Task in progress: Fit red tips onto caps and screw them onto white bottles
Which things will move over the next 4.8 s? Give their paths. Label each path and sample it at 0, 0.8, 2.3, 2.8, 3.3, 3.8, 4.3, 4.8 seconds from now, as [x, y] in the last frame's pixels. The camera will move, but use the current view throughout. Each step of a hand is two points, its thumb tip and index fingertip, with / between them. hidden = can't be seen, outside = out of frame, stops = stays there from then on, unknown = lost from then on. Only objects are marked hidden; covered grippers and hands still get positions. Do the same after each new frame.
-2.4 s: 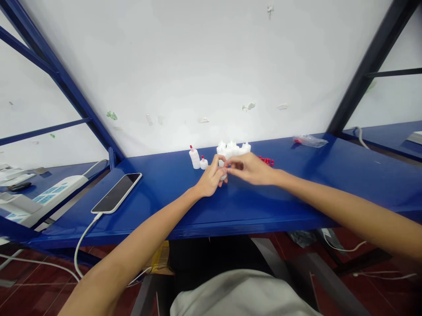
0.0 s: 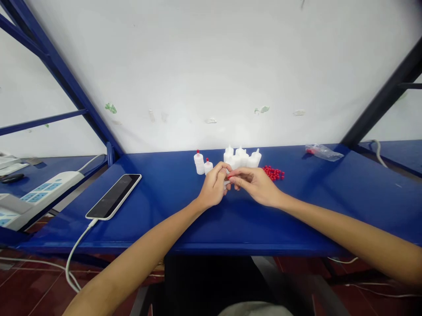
white plastic bottle: [226, 180] [228, 187] [205, 175] [212, 182] [206, 173] [208, 169] stops
left hand: [226, 170]/[230, 175] [230, 189]/[233, 191] [207, 167]/[211, 166] [216, 175]/[220, 169] [212, 175]/[212, 164] unknown
right hand: [229, 182]/[225, 182] [230, 193]/[224, 192] [214, 162]/[215, 163] [214, 182]/[214, 183] [209, 180]/[208, 183] [209, 148]/[210, 150] [237, 140]/[241, 148] [271, 183]/[263, 179]

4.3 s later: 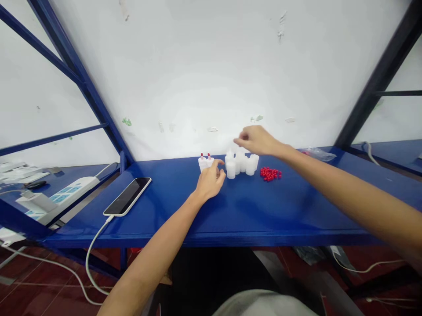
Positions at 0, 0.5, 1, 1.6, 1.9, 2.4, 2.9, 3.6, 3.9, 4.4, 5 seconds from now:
white plastic bottle: [231, 169] [232, 170] [239, 182] [240, 181] [235, 179] [230, 179] [227, 182] hidden hidden hidden hidden
white nozzle cap: hidden hidden hidden hidden hidden hidden hidden [228, 183] [224, 185] [205, 178] [205, 178]
left hand: [222, 171]/[224, 166] [236, 171]/[232, 165] [242, 183]/[240, 176] [241, 181]/[242, 176] [237, 178]/[239, 178] [231, 173]/[236, 180] [235, 176]/[231, 189] [230, 187]/[228, 178] [225, 187]/[222, 183] [207, 167]/[203, 176] [227, 179]/[228, 179]
right hand: [236, 142]/[240, 148] [270, 180]/[262, 177] [270, 180]/[265, 182] [269, 183]/[269, 186] [266, 179]/[266, 181] [241, 172]/[238, 173] [237, 181]/[233, 181] [237, 184]/[234, 184] [236, 186]/[228, 182] [230, 181]/[226, 180] [227, 184]/[228, 175]

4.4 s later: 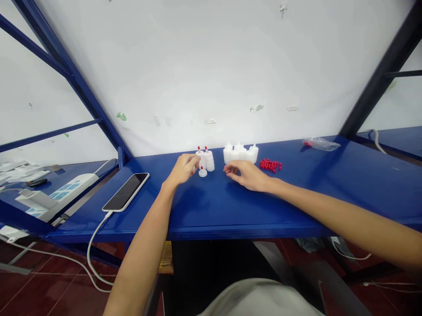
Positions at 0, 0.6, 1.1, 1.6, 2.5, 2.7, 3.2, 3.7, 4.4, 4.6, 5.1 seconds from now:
white nozzle cap: hidden [218, 179] [216, 175] [199, 159] [212, 171] [214, 173] [223, 173] [194, 158] hidden hidden hidden
left hand: [204, 161]/[201, 170] [224, 172]/[226, 172] [227, 177]/[224, 171] [204, 162]/[200, 158] [203, 171]/[199, 170] [206, 169]/[200, 166] [223, 171]/[222, 170] [195, 160]/[197, 156] [204, 164]/[199, 161] [205, 165]/[196, 163] [201, 161]/[192, 170]
right hand: [228, 174]/[224, 173] [225, 177]/[225, 168] [227, 179]/[226, 171] [233, 179]/[232, 179] [231, 180]/[223, 177] [230, 181]/[225, 180] [232, 178]/[230, 180] [233, 172]/[231, 173] [239, 184]/[236, 185] [238, 183]/[235, 185] [235, 180]/[232, 181]

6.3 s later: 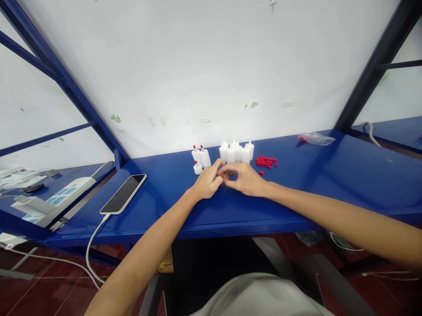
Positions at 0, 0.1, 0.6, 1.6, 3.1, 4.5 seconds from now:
left hand: [222, 177]/[225, 173] [221, 178]/[224, 172] [218, 178]/[219, 170] [201, 161]/[205, 165] [196, 159]/[193, 156] [232, 177]/[228, 170]
right hand: [225, 180]/[217, 178] [224, 181]/[216, 178] [224, 175]/[221, 173] [226, 170]/[224, 167] [255, 169]/[259, 172] [234, 173]/[233, 173]

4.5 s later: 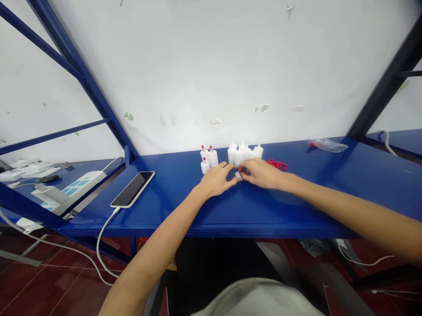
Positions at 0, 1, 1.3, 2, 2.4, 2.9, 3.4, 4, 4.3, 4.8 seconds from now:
white plastic bottle: [238, 176] [199, 151] [203, 155] [208, 167] [224, 175] [226, 178] [227, 178] [229, 169] [227, 166] [202, 153]
left hand: [240, 178]/[236, 172] [202, 153]/[196, 149] [207, 157]/[202, 154] [210, 159]/[216, 158] [228, 174]/[231, 167] [231, 173]/[233, 170] [234, 169]/[237, 170] [235, 172]/[241, 171] [226, 171]/[227, 161] [205, 155]/[200, 152]
right hand: [241, 174]/[240, 175] [237, 178]/[233, 179] [237, 178]/[233, 179] [231, 176]/[228, 175] [226, 183]/[225, 185] [228, 187]/[228, 187] [232, 182]/[233, 183] [235, 175]/[234, 175] [235, 166]/[233, 165] [250, 156]/[249, 157]

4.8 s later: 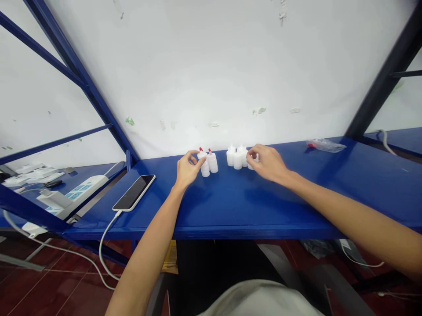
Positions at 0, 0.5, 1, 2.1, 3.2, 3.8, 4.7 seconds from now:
white plastic bottle: hidden hidden [240, 173] [229, 178] [221, 179] [217, 181] [216, 180]
left hand: [205, 158]/[200, 155] [201, 158]/[198, 156] [227, 175]/[227, 170] [229, 174]/[235, 172] [224, 164]/[230, 182] [223, 165]/[222, 177] [219, 162]/[223, 178]
right hand: [248, 158]/[248, 159] [253, 155]/[252, 152] [253, 160]/[251, 162] [279, 172]/[285, 177] [223, 173]/[223, 174] [219, 173]/[219, 172] [217, 171]/[218, 170]

